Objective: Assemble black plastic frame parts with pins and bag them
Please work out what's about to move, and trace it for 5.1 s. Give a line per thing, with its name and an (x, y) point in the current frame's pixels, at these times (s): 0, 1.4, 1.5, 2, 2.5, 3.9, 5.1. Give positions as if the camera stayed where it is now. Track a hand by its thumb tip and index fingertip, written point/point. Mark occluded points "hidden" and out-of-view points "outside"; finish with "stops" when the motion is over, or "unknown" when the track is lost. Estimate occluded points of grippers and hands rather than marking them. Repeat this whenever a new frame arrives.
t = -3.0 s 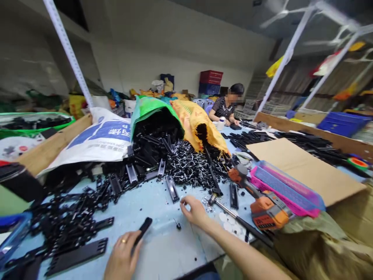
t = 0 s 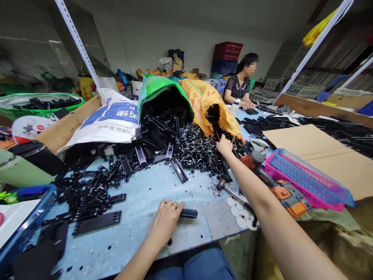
black plastic channel frame: (185, 212) (171, 219) (170, 219) (171, 214) (177, 207) (183, 208) (169, 209)
black plastic channel frame: (180, 170) (180, 170) (180, 170) (180, 170) (180, 170) (180, 170) (173, 174)
black plastic link arm: (168, 233) (163, 240) (163, 240) (165, 235) (169, 225) hidden hidden
black plastic forked bar: (217, 136) (199, 224) (197, 223) (196, 213) (202, 210) (200, 211) hidden
left hand: (174, 210)/(185, 203) (197, 239)/(190, 210) (195, 236)/(189, 209) (191, 214)/(188, 198) (168, 164)/(168, 163) (190, 221)/(187, 202) (174, 220)/(168, 198)
right hand: (218, 142)/(222, 137) (200, 229)/(204, 223) (199, 226)/(203, 221) (198, 216)/(200, 212) (193, 174)/(193, 173) (198, 216)/(193, 200) (168, 182)/(171, 169)

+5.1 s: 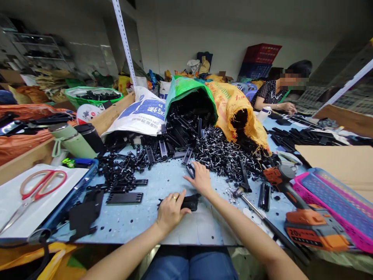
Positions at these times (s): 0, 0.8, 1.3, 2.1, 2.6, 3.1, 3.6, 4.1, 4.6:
black plastic channel frame: (185, 202) (174, 170) stops
black plastic channel frame: (191, 171) (188, 206) (197, 191) (194, 193) (192, 198) (186, 204) (184, 206) (189, 204) (197, 203)
black plastic link arm: hidden (148, 156) (182, 186) (184, 187) (184, 214) (181, 220) (184, 218) (188, 216) (191, 214)
black plastic forked bar: (244, 175) (244, 175) (244, 175) (244, 175) (245, 174) (216, 206) (207, 213) (215, 214) (225, 213)
left hand: (192, 212)/(187, 191) (152, 160)/(150, 155) (185, 186)/(187, 176) (186, 186)/(188, 176) (186, 198)/(197, 194) (197, 207)/(201, 200) (204, 219)/(199, 201) (210, 215)/(205, 200) (200, 163)/(201, 163)
right hand: (188, 177)/(191, 165) (194, 212)/(189, 196) (195, 186)/(191, 176) (193, 195)/(192, 179) (245, 165)/(240, 162) (227, 201)/(223, 198) (210, 215)/(211, 210) (214, 217)/(215, 212) (222, 169)/(220, 167)

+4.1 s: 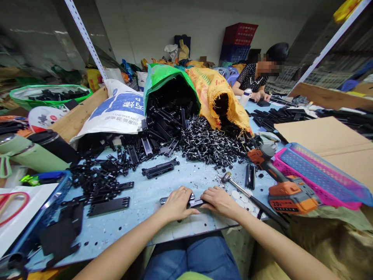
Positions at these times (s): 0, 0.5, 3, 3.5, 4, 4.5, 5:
black plastic channel frame: (177, 199) (186, 196) (186, 202) (157, 171) stops
black plastic channel frame: hidden hidden hidden (162, 129) (175, 195) (185, 187) (191, 187)
black plastic link arm: hidden hidden hidden hidden hidden (148, 174) (173, 187)
black plastic forked bar: (204, 203) (214, 200) hidden hidden hidden hidden hidden
left hand: (198, 206)/(193, 193) (185, 156)/(186, 155) (176, 215)/(180, 185) (147, 158)/(142, 151) (110, 164)/(100, 165) (153, 172)/(152, 174) (175, 188)/(178, 175)
right hand: (202, 207)/(203, 202) (208, 158)/(206, 156) (173, 178)/(168, 176) (164, 135)/(169, 137) (177, 201)/(171, 186) (180, 176)/(177, 172) (186, 182)/(181, 170)

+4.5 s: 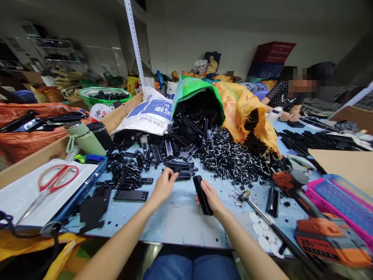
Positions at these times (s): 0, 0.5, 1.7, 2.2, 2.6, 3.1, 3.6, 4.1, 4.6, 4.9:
black plastic channel frame: (203, 195) (210, 196) (202, 206) (191, 205) (190, 206) (189, 209) (202, 207) stops
black plastic link arm: (171, 174) (194, 192) (189, 219) (186, 223) (186, 224) (190, 221) (194, 218) stops
black plastic forked bar: hidden hidden hidden (243, 141) (216, 220) (215, 217) (224, 218) (227, 221) stops
black-headed metal pin: hidden hidden hidden hidden hidden hidden hidden (204, 166) (186, 199) (189, 205)
black-headed metal pin: hidden hidden hidden hidden hidden hidden hidden hidden (223, 198) (220, 208)
left hand: (176, 174)/(174, 175) (197, 193)/(200, 181) (198, 204)/(207, 201) (197, 209)/(202, 200) (207, 214)/(208, 205) (207, 223)/(205, 207) (209, 174)/(209, 169) (204, 169)/(205, 168) (186, 201)/(188, 197) (189, 207)/(192, 201)
right hand: (201, 183)/(197, 179) (207, 190)/(203, 177) (251, 148)/(250, 147) (244, 149)/(243, 144) (216, 224)/(218, 222) (215, 220)/(217, 218) (226, 222)/(224, 216) (230, 178)/(229, 177) (226, 198)/(225, 197) (221, 207)/(221, 209)

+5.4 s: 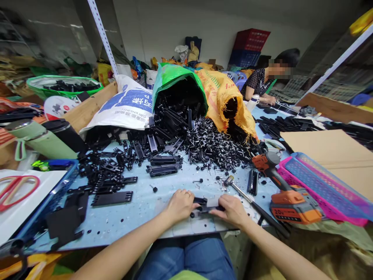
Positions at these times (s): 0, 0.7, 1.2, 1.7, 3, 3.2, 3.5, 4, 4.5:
black plastic channel frame: (194, 201) (154, 212) (166, 177) stops
black plastic channel frame: hidden hidden hidden (190, 133) (195, 194) (194, 197) (193, 197) (187, 197) (187, 195)
black plastic link arm: hidden hidden hidden (127, 159) (179, 192) (180, 192) (179, 192) (177, 217) (175, 219)
left hand: (198, 206)/(193, 199) (158, 222)/(157, 199) (176, 178)/(175, 166) (133, 158)/(128, 157) (184, 191)/(185, 180) (184, 191)/(187, 179) (181, 192)/(183, 182) (179, 197)/(189, 190) (183, 177)/(185, 175)
right hand: (212, 211)/(220, 206) (158, 190)/(156, 188) (176, 150)/(169, 149) (198, 126)/(193, 125) (193, 193)/(188, 179) (192, 197)/(188, 181) (193, 193)/(188, 180) (235, 131)/(236, 129) (231, 189)/(223, 178)

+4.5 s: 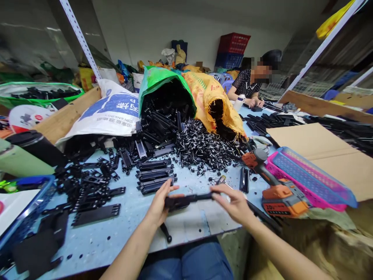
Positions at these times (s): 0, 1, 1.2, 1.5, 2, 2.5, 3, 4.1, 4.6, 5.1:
black plastic channel frame: (178, 202) (173, 207) (171, 211) (171, 213) (179, 210) (179, 210) (176, 210) (178, 212) (180, 230) (172, 218)
black plastic forked bar: (202, 197) (199, 215) (197, 213) (197, 213) (204, 213) (204, 213) (198, 215) (196, 212) (197, 226) hidden
black-headed metal pin: hidden hidden hidden hidden hidden (161, 191) (156, 211) hidden hidden hidden
black-headed metal pin: hidden hidden hidden hidden hidden (199, 192) (192, 203) hidden hidden hidden
left hand: (172, 184)/(175, 181) (188, 209)/(190, 201) (194, 224)/(188, 205) (194, 224)/(188, 209) (196, 169)/(193, 167) (163, 195)/(166, 187) (156, 213)/(160, 203) (190, 222)/(187, 207) (172, 227)/(168, 228) (171, 241)/(172, 209)
right hand: (220, 192)/(213, 181) (201, 221)/(205, 216) (199, 217)/(202, 212) (200, 218)/(203, 211) (205, 175)/(204, 173) (202, 194)/(200, 190) (197, 205)/(193, 203) (196, 221)/(190, 205) (200, 242)/(205, 224) (187, 191)/(187, 183)

